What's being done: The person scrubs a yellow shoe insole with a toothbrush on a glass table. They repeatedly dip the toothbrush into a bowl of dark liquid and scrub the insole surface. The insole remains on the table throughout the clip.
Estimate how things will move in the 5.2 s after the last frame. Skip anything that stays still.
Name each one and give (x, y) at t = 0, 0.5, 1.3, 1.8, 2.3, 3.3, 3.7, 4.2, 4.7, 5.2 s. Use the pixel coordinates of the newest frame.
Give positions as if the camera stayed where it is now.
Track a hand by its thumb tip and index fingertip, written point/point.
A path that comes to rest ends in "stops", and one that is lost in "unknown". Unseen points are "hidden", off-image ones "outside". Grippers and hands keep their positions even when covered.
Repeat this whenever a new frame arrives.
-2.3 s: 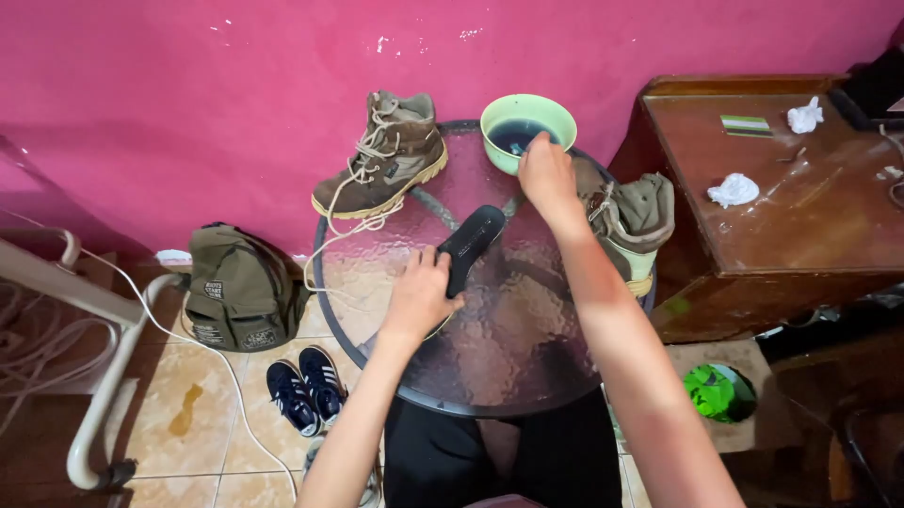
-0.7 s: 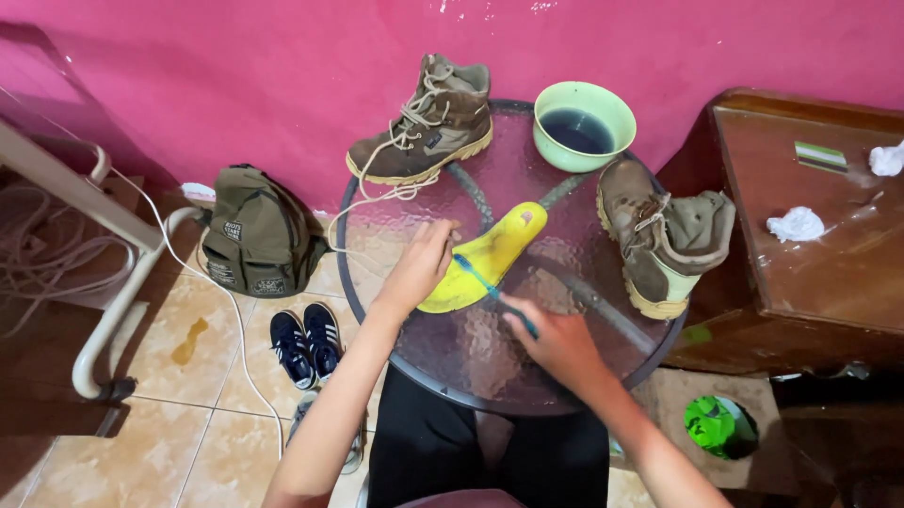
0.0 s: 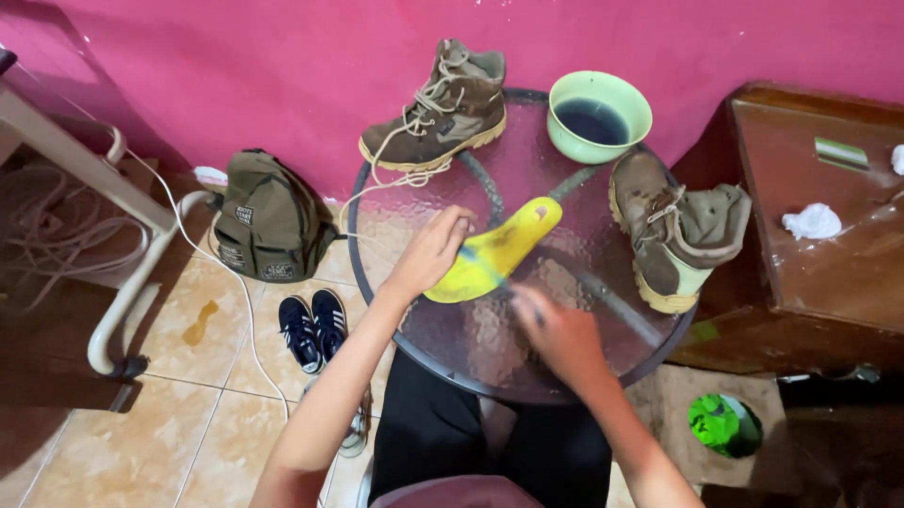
yellow insole with one black side: (492, 255) (488, 274) (492, 274) (492, 272) (491, 274) (492, 276) (493, 279) (496, 277) (497, 273) (487, 285)
blue toothbrush: (501, 282) (479, 324) (503, 297) (494, 317) (469, 331) (510, 331) (487, 355) (490, 366) (528, 335) (511, 339)
left hand: (463, 222)/(474, 219) (503, 250)/(506, 243) (506, 252)/(518, 242) (502, 251)/(514, 243) (500, 250)/(512, 245) (500, 248)/(515, 243) (484, 262)/(494, 259) (479, 263)/(496, 264) (471, 295)/(481, 260) (456, 304)/(461, 280)
right hand: (516, 310)/(517, 292) (495, 348)/(488, 329) (522, 329)/(518, 312) (519, 349)/(520, 339) (495, 366)/(490, 351) (536, 368)/(532, 344) (520, 397)/(508, 374) (519, 403)/(507, 379) (555, 371)/(546, 347) (544, 380)/(536, 359)

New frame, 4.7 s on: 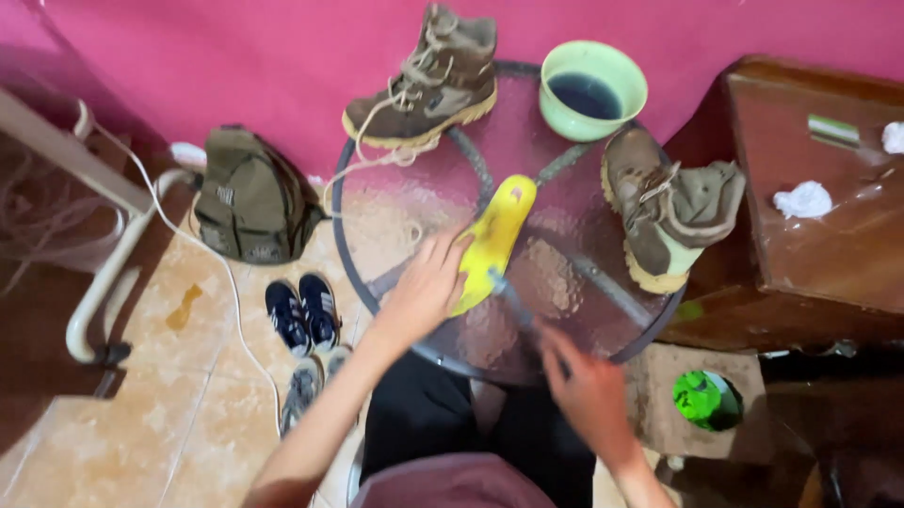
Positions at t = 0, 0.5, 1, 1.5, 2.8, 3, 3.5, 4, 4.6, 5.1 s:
blue toothbrush: (520, 313) (502, 317) (544, 286) (503, 283) (558, 235) (540, 249) (524, 260) (552, 247) (559, 245) (591, 225)
left hand: (461, 273)/(471, 237) (446, 282)/(451, 258) (460, 296)/(454, 258) (465, 286)/(452, 249) (466, 282)/(455, 250) (466, 283)/(454, 250) (466, 283)/(455, 249) (467, 283)/(456, 248) (465, 282)/(454, 247) (460, 286)/(470, 252)
right hand: (546, 349)/(538, 325) (535, 358)/(527, 337) (558, 329)/(560, 305) (518, 318)/(518, 302) (566, 258)/(567, 245) (545, 276)/(547, 269) (527, 291)/(527, 280) (556, 275)/(559, 260) (564, 271)/(568, 256) (592, 258)/(592, 240)

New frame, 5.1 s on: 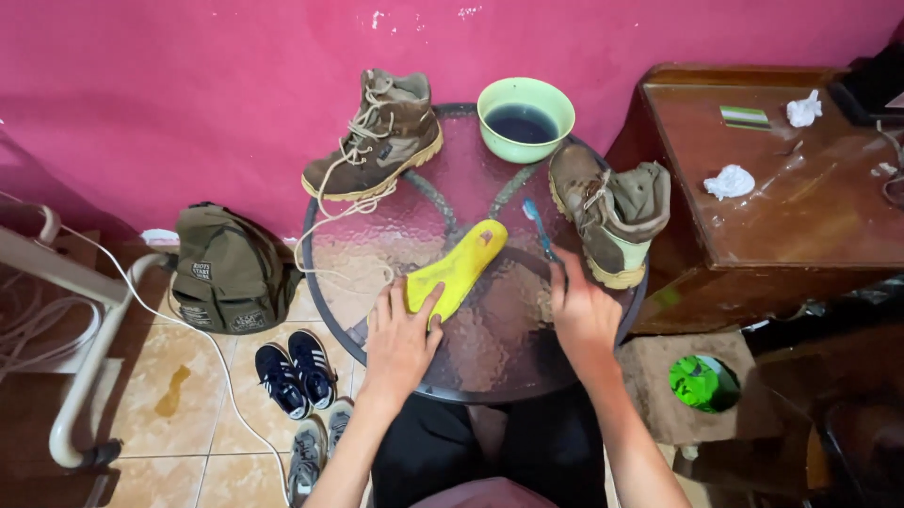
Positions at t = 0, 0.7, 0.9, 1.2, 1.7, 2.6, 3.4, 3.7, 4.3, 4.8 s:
blue toothbrush: (545, 241) (489, 297) (527, 269) (517, 288) (485, 316) (453, 316) (517, 253) (518, 260) (517, 273) (538, 256)
left hand: (435, 320)/(439, 286) (471, 315)/(470, 289) (467, 317)/(469, 291) (443, 318)/(446, 293) (442, 317)/(443, 292) (445, 317)/(411, 290) (447, 313)/(433, 276) stops
right hand: (552, 271)/(549, 254) (506, 327)/(501, 312) (544, 304)/(544, 289) (538, 318)/(536, 302) (511, 354)/(505, 336) (474, 348)/(466, 331) (525, 275)/(529, 263) (529, 285)/(529, 269) (525, 305)/(527, 289) (548, 287)/(550, 270)

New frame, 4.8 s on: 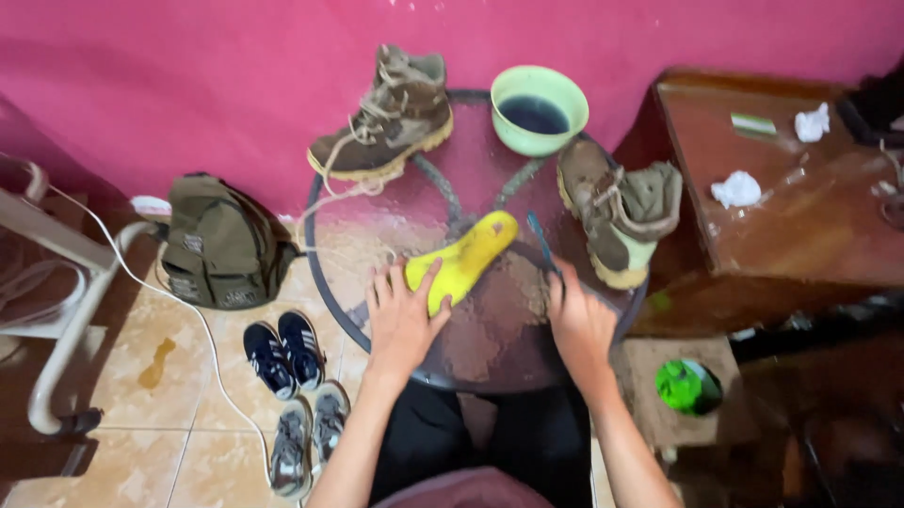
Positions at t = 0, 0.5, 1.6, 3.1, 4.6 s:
blue toothbrush: (545, 248) (501, 280) (449, 301) (457, 306) (455, 340)
left hand: (448, 298)/(437, 261) (447, 297)/(435, 260) (422, 310)/(403, 253) (477, 228)/(470, 260) (463, 237)/(476, 257)
right hand: (553, 280)/(556, 264) (509, 315)/(520, 316) (456, 325)/(451, 311) (468, 335)/(467, 315) (476, 374)/(467, 345)

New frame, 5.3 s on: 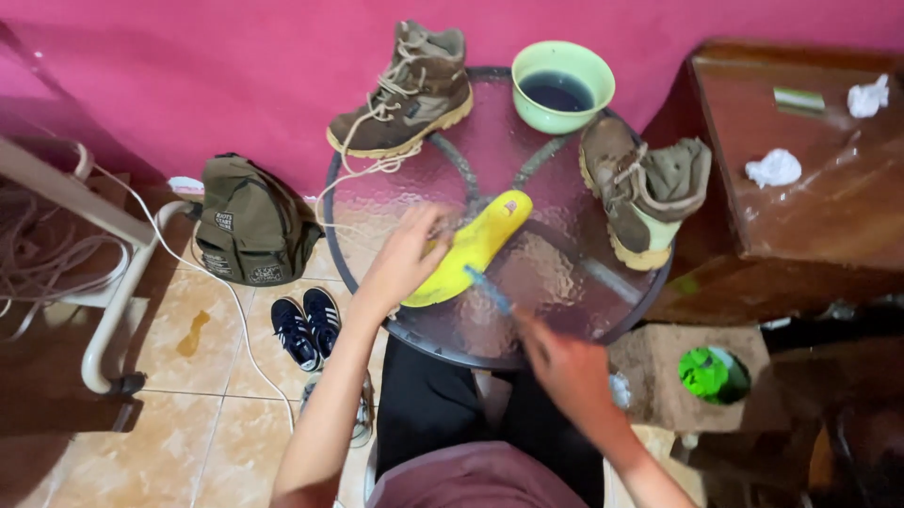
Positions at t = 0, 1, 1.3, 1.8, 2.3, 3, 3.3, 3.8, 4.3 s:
yellow insole with one black side: (466, 255) (469, 253) (470, 253) (476, 250) (472, 249) (472, 251) (471, 250) (468, 231) (472, 228)
blue toothbrush: (500, 301) (521, 257) (522, 251) (532, 226) (563, 99) (558, 101) (552, 125) (523, 231) (485, 255)
left hand: (450, 238)/(455, 221) (439, 291)/(431, 257) (439, 291)/(429, 253) (435, 282)/(431, 259) (434, 283)/(430, 261) (435, 283)/(431, 263) (450, 280)/(432, 260) (457, 256)/(436, 229) (459, 258)/(432, 226)
right hand: (526, 337)/(517, 311) (531, 284)/(527, 264) (530, 278)/(528, 260) (543, 248)/(547, 236) (567, 95)/(574, 100) (565, 105)/(559, 105) (565, 147)/(563, 131) (536, 253)/(539, 244) (497, 278)/(495, 266)

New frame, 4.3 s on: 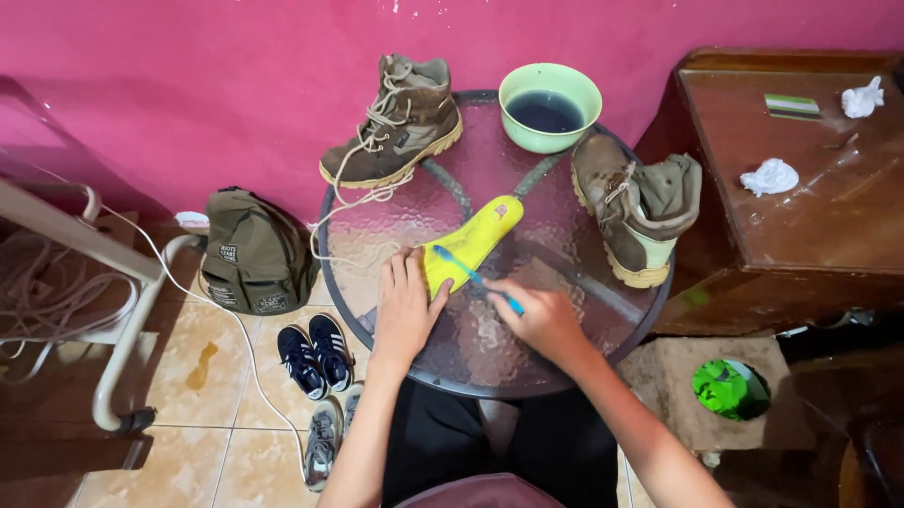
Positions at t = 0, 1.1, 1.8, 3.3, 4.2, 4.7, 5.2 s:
blue toothbrush: (477, 278) (454, 310) (467, 279) (451, 339) (485, 339) (517, 286) (519, 279)
left hand: (452, 282)/(423, 252) (457, 203)/(471, 240) (463, 204)/(472, 236) (474, 253)/(468, 243) (477, 252)/(469, 239) (466, 267)/(462, 243) (450, 294)/(433, 263)
right hand: (491, 300)/(488, 289) (474, 330)/(474, 322) (487, 298)/(485, 288) (477, 360)/(463, 349) (502, 363)/(501, 350) (535, 312)/(535, 299) (534, 300)/(533, 287)

